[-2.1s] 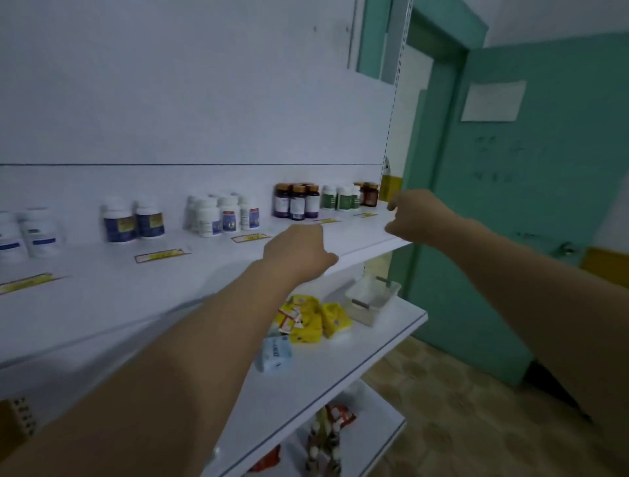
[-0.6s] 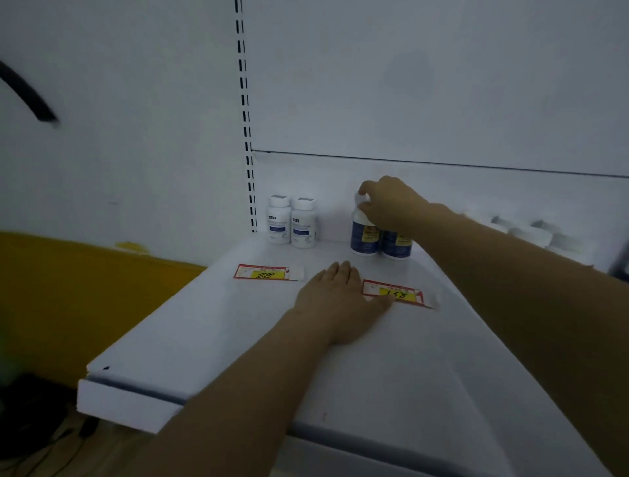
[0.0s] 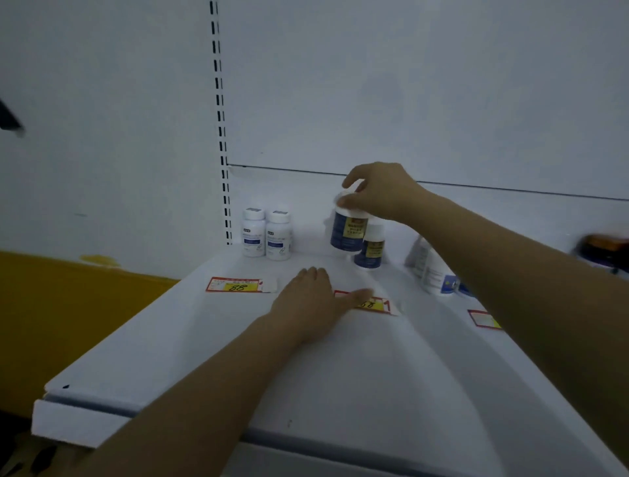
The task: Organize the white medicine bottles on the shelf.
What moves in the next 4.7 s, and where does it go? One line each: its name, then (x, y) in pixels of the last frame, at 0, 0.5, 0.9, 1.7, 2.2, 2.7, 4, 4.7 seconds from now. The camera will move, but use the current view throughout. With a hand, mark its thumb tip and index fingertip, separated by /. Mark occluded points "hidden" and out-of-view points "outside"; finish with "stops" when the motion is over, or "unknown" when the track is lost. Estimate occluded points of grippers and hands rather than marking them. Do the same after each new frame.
white bottle with navy and gold label: (349, 224) (394, 235) (388, 238) (381, 240) (385, 243) (390, 240) (390, 257) (364, 247)
left hand: (370, 289)/(326, 267) (395, 269)/(386, 259) (390, 270)/(378, 256) (390, 272)/(365, 247) (391, 271)/(364, 242) (394, 267)/(371, 240) (392, 237)/(391, 271) (366, 268)/(351, 252)
right hand: (335, 196)/(342, 184) (378, 202)/(373, 212) (379, 203)/(374, 210) (377, 207)/(372, 203) (384, 205)/(374, 196) (387, 207)/(377, 199) (374, 220)/(369, 239) (366, 215)/(372, 211)

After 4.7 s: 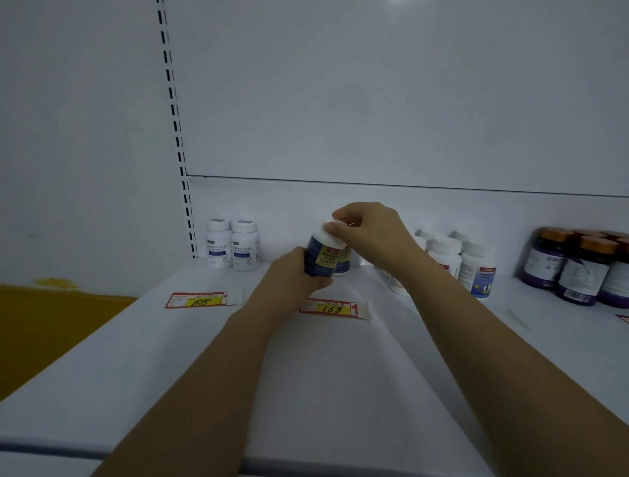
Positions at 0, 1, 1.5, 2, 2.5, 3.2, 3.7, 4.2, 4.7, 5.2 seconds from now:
white bottle with navy and gold label: (325, 252) (306, 239) stops
white bottle with navy and gold label: (343, 263) (337, 251) (341, 232) (342, 250) (348, 249) (338, 241) (340, 244) (340, 240) (334, 246) (317, 221)
left hand: (332, 273)/(318, 257) (342, 300)/(299, 272) (350, 282)/(318, 262) (355, 285)/(348, 270) (360, 285)/(356, 269) (364, 276)/(344, 250) (362, 273)/(338, 248) (357, 270)/(329, 242) (342, 282)/(333, 250) (326, 251)/(308, 213)
right hand: (328, 219)/(335, 215) (325, 219)/(330, 218) (330, 201)/(333, 194) (349, 214)/(338, 216) (354, 212)/(344, 213) (347, 212)/(341, 206) (342, 209)/(337, 204) (346, 211)/(341, 201) (333, 236)/(334, 216) (314, 238)/(317, 197)

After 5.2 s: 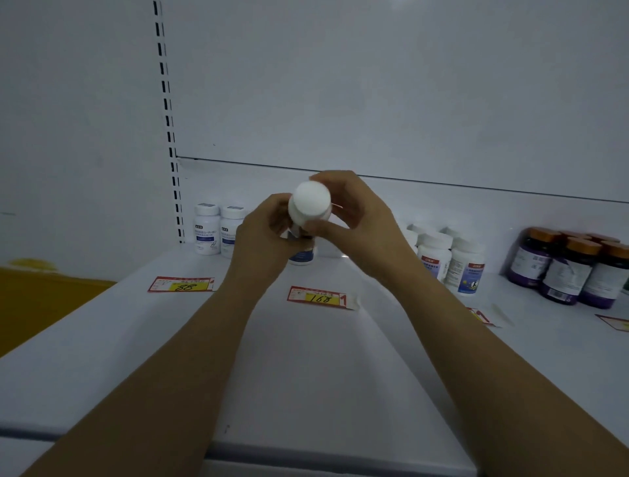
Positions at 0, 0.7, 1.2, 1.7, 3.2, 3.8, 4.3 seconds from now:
white bottle with navy and gold label: (310, 208) (335, 248) (330, 250) (326, 239) stops
white bottle with blue and red label: (387, 273) (387, 273) (387, 273) (387, 273) (448, 272) (493, 245) (512, 253)
left hand: (317, 239)/(300, 199) (335, 245)/(334, 261) (334, 273)/(327, 253) (341, 304)/(294, 261) (455, 318)/(388, 277) (440, 274)/(405, 255) (455, 284)/(424, 257)
right hand: (305, 224)/(310, 182) (338, 213)/(330, 228) (338, 221)/(339, 212) (327, 221)/(328, 207) (401, 238)/(383, 226) (443, 216)/(431, 195) (451, 213)/(441, 195)

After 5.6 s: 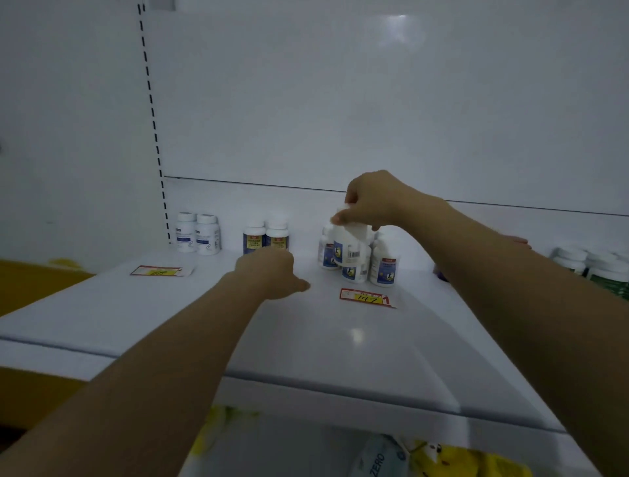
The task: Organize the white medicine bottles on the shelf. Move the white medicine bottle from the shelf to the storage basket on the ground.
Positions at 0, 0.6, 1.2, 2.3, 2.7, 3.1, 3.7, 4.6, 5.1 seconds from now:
white bottle with blue and red label: (348, 239) (165, 258) outside (29, 406) (63, 469) outside (35, 457) hidden hidden
left hand: (312, 281)/(282, 281) (165, 289)/(143, 275) outside outside outside outside (29, 445)/(27, 441) (11, 237)/(16, 230) (146, 282)/(172, 267)
right hand: (330, 217)/(350, 212) (158, 229)/(182, 219) outside (34, 401)/(40, 397) (69, 461)/(73, 456) outside (55, 423)/(58, 417) (60, 205)/(69, 194) (209, 254)/(242, 235)

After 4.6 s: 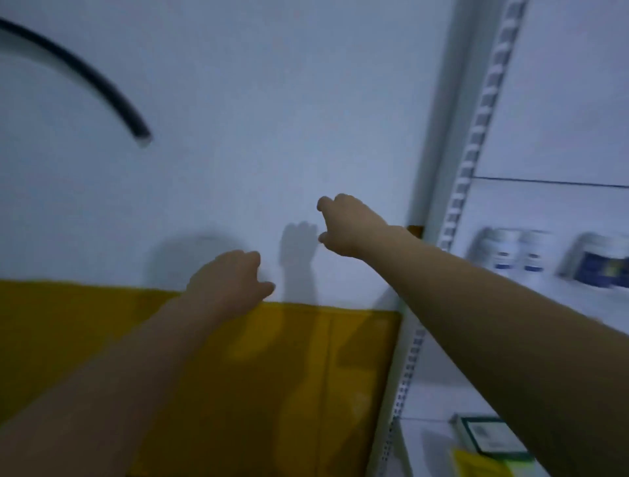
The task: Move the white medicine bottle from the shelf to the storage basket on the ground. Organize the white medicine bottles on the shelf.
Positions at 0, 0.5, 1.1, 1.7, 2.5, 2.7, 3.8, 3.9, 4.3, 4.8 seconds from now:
left hand: (273, 279)/(256, 265) outside unknown
right hand: (327, 225)/(321, 207) outside unknown

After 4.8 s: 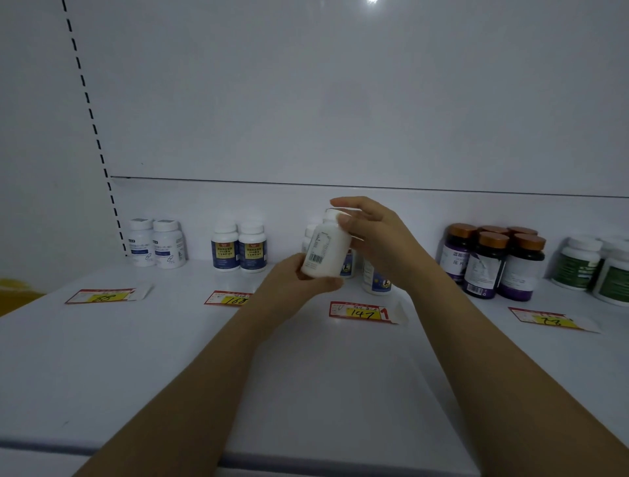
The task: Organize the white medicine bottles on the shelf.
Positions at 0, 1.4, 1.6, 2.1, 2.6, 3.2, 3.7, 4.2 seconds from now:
white bottle with blue and red label: (328, 245) (325, 253) (319, 250) (293, 241) (325, 266) (320, 267) (342, 260) (349, 265)
left hand: (342, 277)/(327, 255) (344, 286)/(316, 256) (333, 277)/(316, 248) (304, 256)/(284, 223) (326, 243)/(331, 269) (330, 292)/(318, 269) (342, 297)/(318, 269) (351, 316)/(318, 280)
right hand: (338, 216)/(329, 203) (327, 224)/(322, 215) (316, 233)/(316, 202) (290, 254)/(289, 213) (316, 228)/(320, 249) (315, 242)/(322, 231) (341, 240)/(343, 227) (354, 244)/(353, 236)

